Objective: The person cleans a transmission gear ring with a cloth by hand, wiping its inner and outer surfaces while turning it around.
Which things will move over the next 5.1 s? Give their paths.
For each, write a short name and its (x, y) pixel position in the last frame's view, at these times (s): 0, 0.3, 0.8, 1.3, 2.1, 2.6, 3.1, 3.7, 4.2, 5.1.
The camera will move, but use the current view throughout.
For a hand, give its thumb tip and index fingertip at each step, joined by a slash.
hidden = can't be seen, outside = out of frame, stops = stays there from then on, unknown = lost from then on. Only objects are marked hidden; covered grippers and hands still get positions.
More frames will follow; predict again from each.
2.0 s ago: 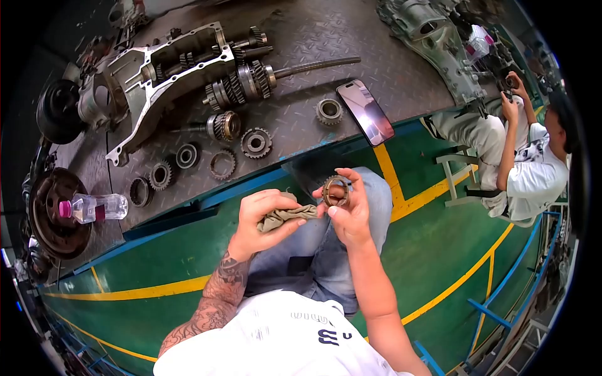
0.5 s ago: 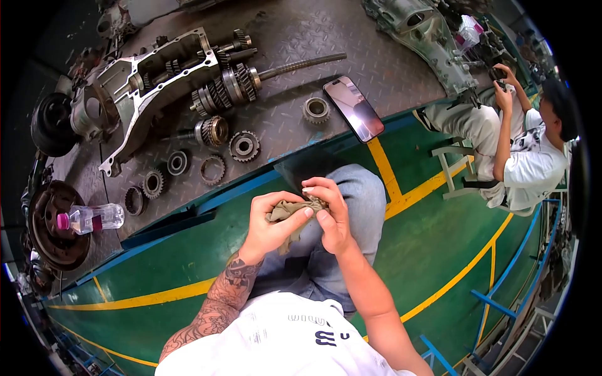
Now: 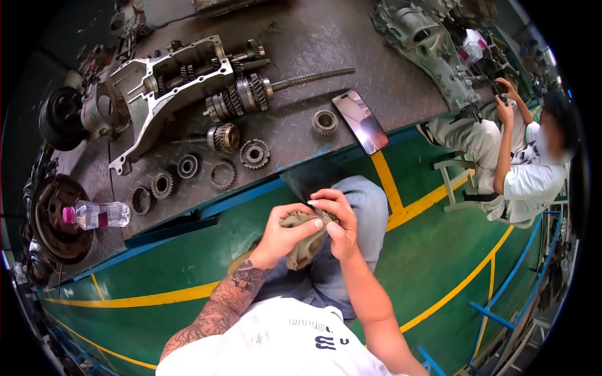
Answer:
brass toothed gear ring: (326, 216) (327, 220) (323, 218) (326, 218) (325, 216) (326, 216) (325, 216) (321, 210) (319, 204) (316, 205)
olive-tan cleaning cloth: (304, 239) (309, 251) (309, 253) (311, 253) (310, 248) (311, 248) (308, 249) (306, 243) (302, 236) (298, 235)
right hand: (328, 226)/(313, 204) (328, 229)/(314, 211) (325, 229)/(308, 205) (325, 226)/(311, 207) (322, 229)/(314, 204) (324, 227)/(315, 206) (322, 227)/(313, 203) (325, 222)/(314, 194) (323, 218)/(314, 187) (319, 220)/(313, 185)

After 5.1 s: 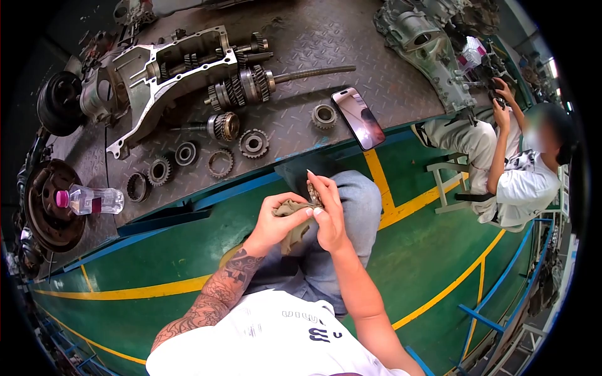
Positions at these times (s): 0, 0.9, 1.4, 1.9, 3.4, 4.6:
brass toothed gear ring: (313, 196) (317, 201) (317, 210) (315, 206) hidden (380, 174)
olive-tan cleaning cloth: (294, 226) (294, 233) (298, 256) (295, 245) (285, 219) (285, 219)
left hand: (310, 211)/(309, 208) (313, 213)/(312, 212) (312, 220)/(321, 222) (304, 214)/(311, 215) (293, 199)/(292, 198) (292, 200)/(292, 198)
right hand: (316, 210)/(311, 176) (319, 218)/(312, 181) (316, 226)/(307, 184) (310, 218)/(305, 185) (381, 145)/(379, 145) (366, 172)/(372, 162)

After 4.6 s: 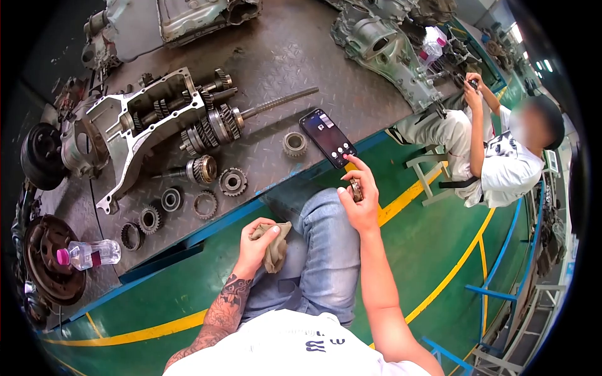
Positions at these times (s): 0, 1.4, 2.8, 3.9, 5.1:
brass toothed gear ring: (356, 190) (304, 233) (304, 244) stops
olive-tan cleaning cloth: (274, 247) (284, 252) (276, 264) (281, 263) (283, 261)
left hand: (277, 228)/(277, 226) (299, 243)/(296, 237) (293, 245)/(292, 245) (291, 239)/(292, 240) (291, 235)/(293, 235)
right hand: (342, 191)/(346, 180) (288, 242)/(295, 220) (285, 259)/(290, 229) (284, 252)/(292, 230) (285, 245)/(295, 229)

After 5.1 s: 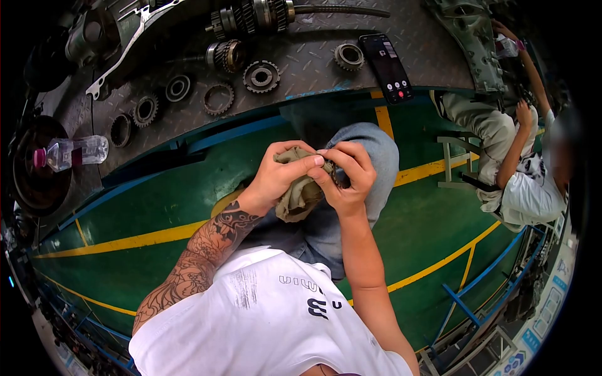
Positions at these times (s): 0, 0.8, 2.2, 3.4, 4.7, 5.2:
brass toothed gear ring: (335, 173) (344, 171) (338, 166) (341, 157) (342, 153) (349, 160)
olive-tan cleaning cloth: (298, 189) (300, 177) (303, 159) (298, 169) (318, 178) (321, 201)
left hand: (318, 159)/(319, 160) (320, 158)/(320, 157) (320, 166)/(315, 155) (313, 174)/(309, 160) (320, 175)/(322, 155) (334, 186)/(342, 164)
right hand: (307, 169)/(325, 154) (310, 176)/(332, 142) (314, 164)/(326, 147) (334, 156)/(332, 141) (343, 158)/(335, 135) (339, 174)/(340, 144)

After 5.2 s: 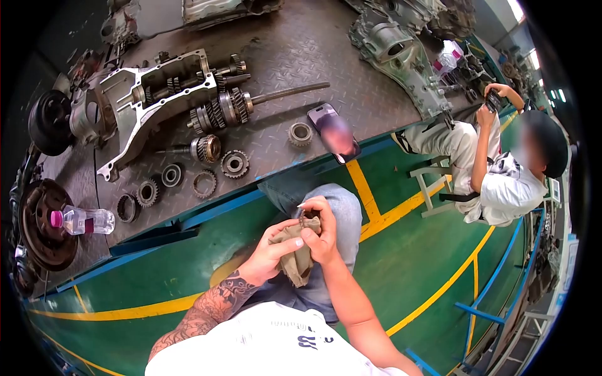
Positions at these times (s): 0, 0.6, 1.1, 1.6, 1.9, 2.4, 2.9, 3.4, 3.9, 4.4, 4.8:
brass toothed gear ring: (309, 219) (304, 224) (307, 236) (296, 228) (303, 226) (296, 225) (303, 227) (298, 220) (299, 228) (290, 223) (294, 223)
olive-tan cleaning cloth: (294, 255) (293, 255) (291, 268) (292, 260) (285, 248) (281, 246) (286, 257) (285, 247) (283, 245) (278, 251) (276, 241)
left hand: (302, 241)/(307, 223) (295, 231)/(304, 229) (288, 225)/(303, 233) (285, 239)/(300, 229) (299, 257)/(304, 238) (296, 244)/(297, 232) (294, 243)/(298, 234) (296, 237)/(296, 227) (297, 247)/(297, 232) (285, 225)/(291, 222) (291, 251)/(289, 231)
right hand: (302, 230)/(301, 208) (303, 243)/(298, 210) (297, 249)/(289, 221) (294, 239)/(294, 219) (296, 233)/(297, 219) (286, 232)/(287, 219) (294, 231)/(296, 220) (294, 228)/(291, 210) (295, 222)/(295, 215) (289, 243)/(291, 208) (287, 234)/(293, 214)

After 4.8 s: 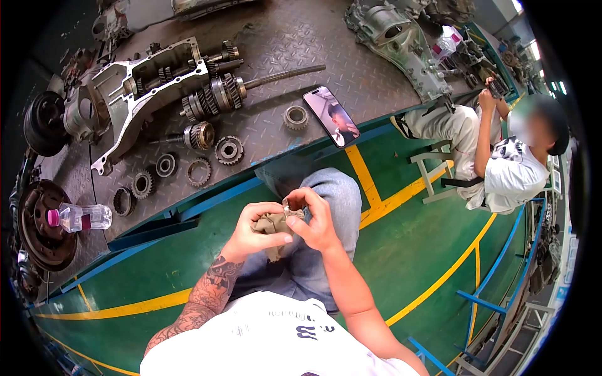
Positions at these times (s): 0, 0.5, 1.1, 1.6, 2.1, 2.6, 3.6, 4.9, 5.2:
brass toothed gear ring: (291, 209) (285, 209) (290, 210) (290, 211) (287, 212) (282, 215) (285, 218) (247, 257) (221, 182)
olive-tan cleaning cloth: (273, 228) (274, 239) (274, 236) (269, 229) (273, 235) (268, 235) (266, 241) (237, 269) (202, 202)
left hand: (288, 238)/(286, 218) (279, 211)/(284, 210) (285, 223)/(285, 213) (287, 236)/(286, 217) (281, 227)/(283, 214) (276, 216)/(277, 210) (275, 245)/(277, 220) (243, 261)/(237, 245) (211, 195)/(196, 190)
right hand: (284, 221)/(290, 200) (284, 229)/(286, 195) (286, 231)/(286, 191) (282, 222)/(289, 204) (282, 229)/(286, 200) (280, 232)/(282, 198) (278, 229)/(283, 210) (252, 275)/(242, 241) (208, 205)/(226, 178)

